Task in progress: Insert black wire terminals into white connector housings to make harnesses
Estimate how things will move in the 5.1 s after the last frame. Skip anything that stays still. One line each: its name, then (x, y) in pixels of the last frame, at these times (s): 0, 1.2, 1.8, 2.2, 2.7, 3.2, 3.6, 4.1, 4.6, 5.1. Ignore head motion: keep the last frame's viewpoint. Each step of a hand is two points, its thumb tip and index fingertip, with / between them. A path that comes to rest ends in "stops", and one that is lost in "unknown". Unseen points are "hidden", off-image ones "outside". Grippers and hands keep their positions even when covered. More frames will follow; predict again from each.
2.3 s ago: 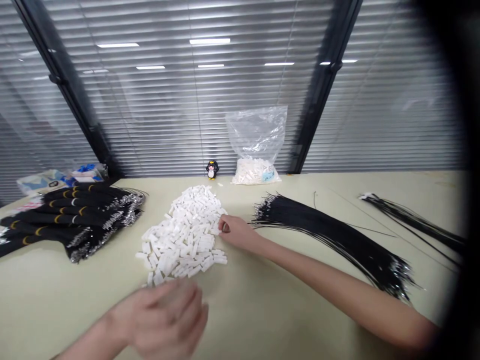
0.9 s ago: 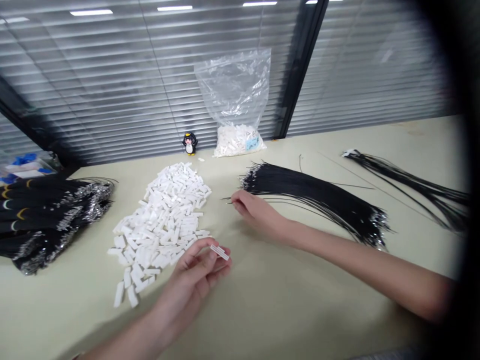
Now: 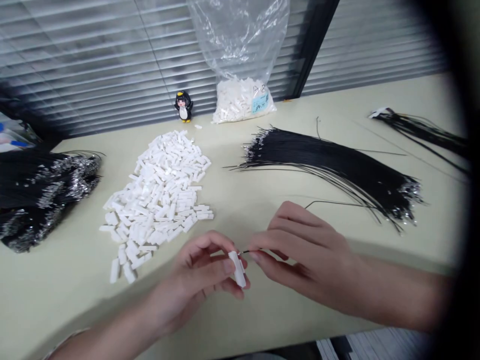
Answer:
white connector housing: (238, 269) (218, 241) (235, 264) (234, 264) (237, 265) (234, 261) (228, 247) (229, 247) (231, 250) (232, 252)
black wire with metal terminal: (310, 204) (331, 198) (314, 203) (312, 204) (307, 210) (304, 212) (293, 211) (279, 223) (302, 208) (301, 207)
black wire with metal terminal: hidden hidden hidden hidden hidden hidden (311, 173) (330, 194) (317, 212) (327, 230)
left hand: (234, 263)/(235, 257) (222, 238)/(222, 237) (234, 256)/(230, 251) (234, 258)/(231, 252) (232, 259)/(233, 255) (236, 257)/(236, 256) (230, 239)/(227, 241) (227, 242)/(228, 239) (229, 249)/(230, 241) (230, 251)/(230, 244)
right hand: (258, 253)/(257, 254) (265, 238)/(261, 239) (258, 254)/(255, 252) (258, 251)/(256, 252) (256, 252)/(254, 260) (247, 252)/(247, 261) (242, 174)/(237, 170) (251, 188)/(245, 187) (250, 244)/(248, 245) (256, 248)/(247, 246)

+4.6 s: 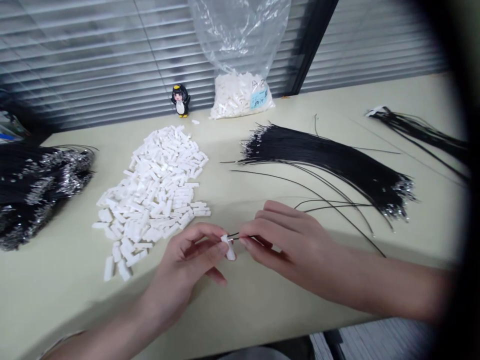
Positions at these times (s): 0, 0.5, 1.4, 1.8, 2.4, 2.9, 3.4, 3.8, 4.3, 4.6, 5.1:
white connector housing: (228, 247) (229, 249) (219, 254) (235, 297) (236, 293) (227, 258) (231, 261) (231, 263) (231, 264) (232, 264) (237, 266)
black wire with metal terminal: (299, 205) (299, 204) (263, 220) (289, 196) (209, 181) (197, 168) (213, 178) (215, 178) (224, 182) (228, 184) (221, 181)
black wire with metal terminal: (315, 209) (325, 227) (265, 221) (291, 198) (211, 182) (198, 164) (234, 172) (233, 172) (237, 176) (242, 182) (234, 176)
black wire with metal terminal: hidden hidden hidden hidden hidden (324, 190) (324, 217) (318, 218) (314, 210) (315, 211) (285, 206)
left hand: (226, 246)/(227, 238) (227, 248)/(227, 241) (223, 245)/(222, 243) (242, 291)/(252, 286) (236, 280)/(241, 283) (226, 253)/(229, 249) (228, 254)/(228, 246) (229, 256)/(227, 247) (231, 257)/(229, 246) (230, 259)/(222, 251) (232, 258)/(225, 251)
right hand: (247, 241)/(245, 242) (253, 244)/(244, 243) (269, 227)/(264, 230) unknown

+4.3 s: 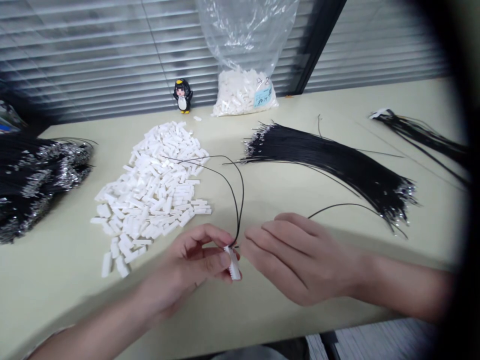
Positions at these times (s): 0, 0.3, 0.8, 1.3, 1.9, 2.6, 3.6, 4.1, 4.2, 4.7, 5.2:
white connector housing: (233, 263) (233, 263) (238, 265) (235, 257) (234, 256) (233, 260) (231, 253) stops
black wire with metal terminal: (227, 180) (231, 181) (224, 179) (216, 180) (214, 180) (221, 181) (216, 178) (218, 181) (217, 179) (210, 176) (211, 177)
black wire with metal terminal: (241, 174) (245, 180) (237, 174) (235, 173) (234, 171) (238, 176) (237, 172) (236, 173) (234, 172) (227, 168) (230, 170)
black wire with metal terminal: (319, 211) (320, 212) (288, 206) (294, 201) (300, 200) (310, 199) (293, 195) (294, 202) (293, 199) (295, 200) (262, 186)
black wire with metal terminal: hidden hidden hidden (307, 167) (339, 205) (327, 213) (301, 202) (302, 205) (301, 204) (311, 211) (295, 201)
black wire with metal terminal: hidden hidden hidden hidden hidden hidden hidden (326, 170) (331, 169) (332, 212) (322, 210)
left hand: (232, 256)/(230, 245) (232, 258)/(223, 250) (234, 257)/(226, 250) (234, 251)/(225, 246) (230, 250)/(223, 242) (227, 256)/(223, 249) (228, 246)/(226, 235) (231, 251)/(228, 243) (232, 251)/(227, 243) (227, 251)/(222, 241) (227, 251)/(221, 243)
right hand: (259, 263)/(246, 245) (257, 254)/(251, 248) (255, 202)/(255, 201) (231, 162)/(229, 164) (259, 238)/(243, 245) (257, 250)/(248, 253) (256, 164)/(253, 165) (260, 154)/(257, 158) (269, 140)/(261, 141) (272, 251)/(253, 257) (263, 241)/(247, 241)

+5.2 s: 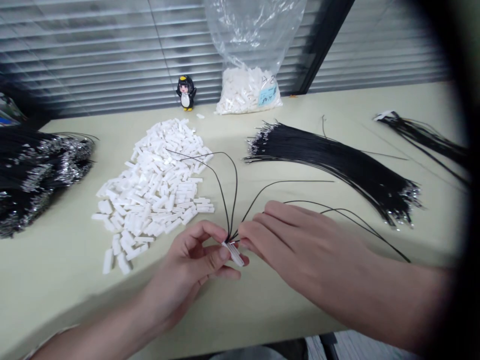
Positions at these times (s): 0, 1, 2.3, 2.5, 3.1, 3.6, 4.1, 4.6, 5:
white connector housing: (234, 254) (236, 256) (227, 247) (226, 246) (226, 244) (227, 245) (227, 245) (231, 250) (232, 252)
black wire with metal terminal: (216, 175) (224, 180) (213, 174) (213, 172) (212, 172) (212, 173) (213, 175) (221, 181) (223, 182)
black wire with metal terminal: (235, 168) (243, 172) (236, 167) (237, 167) (236, 165) (237, 166) (237, 166) (242, 173) (244, 174)
black wire with metal terminal: (268, 185) (268, 182) (275, 188) (276, 187) (272, 187) (272, 187) (247, 209) (281, 187) (281, 187)
black wire with metal terminal: (301, 201) (301, 202) (283, 187) (283, 186) (281, 186) (280, 186) (249, 211) (291, 186) (291, 187)
black wire with metal terminal: (330, 210) (329, 214) (308, 225) (307, 224) (306, 222) (305, 222) (263, 226) (317, 210) (316, 210)
black wire with metal terminal: hidden hidden hidden hidden hidden (331, 168) (344, 177) (335, 220) (333, 221)
left hand: (231, 250)/(225, 242) (233, 254)/(227, 249) (226, 241)/(222, 238) (225, 241)/(222, 237) (225, 240)/(222, 233) (225, 240)/(222, 235) (227, 239)/(223, 232) (229, 244)/(225, 238) (231, 247)/(225, 241)
right hand: (268, 241)/(251, 240) (272, 244)/(260, 252) (266, 158)/(266, 162) (260, 160)/(256, 161) (265, 157)/(262, 160) (265, 151)/(261, 155) (255, 199)/(253, 204) (269, 257)/(265, 257) (272, 254)/(251, 249)

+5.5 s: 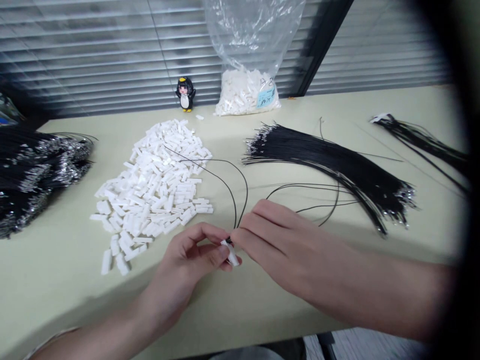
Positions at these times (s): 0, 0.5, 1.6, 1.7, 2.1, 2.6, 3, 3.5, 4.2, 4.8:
white connector housing: (231, 253) (229, 258) (244, 281) (243, 283) (234, 261) (244, 267) (254, 259) (256, 235) (265, 249) (266, 255)
black wire with metal terminal: (226, 184) (226, 176) (231, 163) (216, 166) (201, 183) (211, 180) (213, 179) (216, 173) (221, 180) (225, 181)
black wire with metal terminal: (245, 177) (243, 171) (233, 163) (218, 166) (210, 180) (221, 174) (222, 175) (229, 165) (234, 173) (238, 174)
black wire with metal terminal: (279, 187) (298, 184) (232, 165) (217, 169) (204, 181) (215, 176) (216, 176) (221, 168) (225, 176) (229, 179)
black wire with metal terminal: (289, 187) (306, 188) (232, 168) (219, 171) (207, 182) (218, 178) (219, 178) (224, 168) (230, 176) (234, 178)
black wire with metal terminal: (309, 208) (325, 209) (234, 166) (219, 167) (208, 184) (220, 180) (221, 180) (227, 170) (233, 178) (237, 180)
black wire with metal terminal: (325, 222) (336, 218) (231, 171) (218, 173) (203, 185) (214, 181) (216, 182) (220, 173) (227, 181) (230, 183)
small bunch of black wires: hidden hidden (335, 202) (335, 202) (335, 202) (325, 195) (324, 190) (305, 196) (307, 229) (295, 234)
left hand: (230, 248)/(227, 243) (229, 250)/(228, 244) (237, 262)/(242, 272) (238, 267)/(247, 275) (232, 249)/(240, 255) (241, 252)/(250, 257) (251, 248)/(255, 255) (261, 234)/(257, 234) (268, 251)/(263, 248) (266, 255)/(263, 255)
right hand: (263, 256)/(247, 249) (249, 242)/(227, 229) (246, 80)/(236, 109) (223, 83)/(209, 108) (237, 149)/(198, 140) (368, 274)/(339, 279) (336, 240)/(318, 237) (278, 221)/(267, 225) (294, 241)/(302, 247) (290, 247)/(298, 254)

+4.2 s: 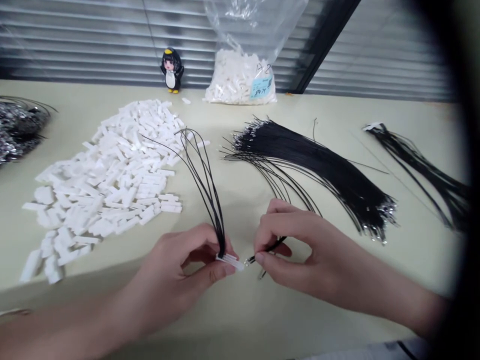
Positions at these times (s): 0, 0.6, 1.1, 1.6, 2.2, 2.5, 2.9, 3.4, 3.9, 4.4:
white connector housing: (230, 261) (231, 267) (231, 267) (231, 267) (229, 267) (228, 263) (218, 256) (222, 252) stops
black wire with metal terminal: (191, 175) (197, 177) (197, 179) (197, 179) (196, 178) (196, 177) (180, 181) (180, 175) (186, 175) (163, 180)
black wire with metal terminal: (208, 168) (213, 170) (212, 171) (213, 172) (212, 172) (213, 172) (199, 174) (195, 169) (204, 168) (190, 173)
black wire with metal terminal: (197, 171) (202, 174) (201, 175) (202, 175) (201, 174) (201, 175) (186, 178) (186, 172) (193, 172) (168, 177)
black wire with metal terminal: (203, 171) (208, 174) (207, 175) (208, 175) (206, 174) (207, 174) (188, 179) (188, 172) (198, 172) (180, 177)
black wire with metal terminal: (206, 174) (211, 177) (210, 178) (210, 178) (209, 177) (211, 177) (199, 180) (196, 174) (204, 175) (190, 181)
black wire with metal terminal: (198, 177) (203, 180) (203, 180) (203, 180) (202, 179) (202, 180) (181, 183) (182, 178) (192, 178) (166, 183)
small bunch of black wires: (281, 240) (267, 245) (265, 246) (258, 248) (269, 259) (268, 259) (276, 206) (280, 191) (281, 229) (281, 225)
left hand: (232, 264)/(229, 259) (230, 269)/(229, 267) (227, 269)/(229, 267) (227, 269)/(227, 267) (226, 269)/(227, 264) (228, 268)/(224, 266) (218, 258)/(219, 259) (223, 254)/(216, 252) (219, 250)/(217, 251) (213, 248)/(219, 253)
right hand: (264, 254)/(271, 263) (258, 262)/(265, 271) (259, 260)/(269, 270) (250, 265)/(264, 272) (251, 261)/(261, 270) (250, 260)/(255, 275) (246, 266)/(240, 284) (246, 244)/(243, 262) (246, 225)/(242, 241) (243, 223)/(240, 240)

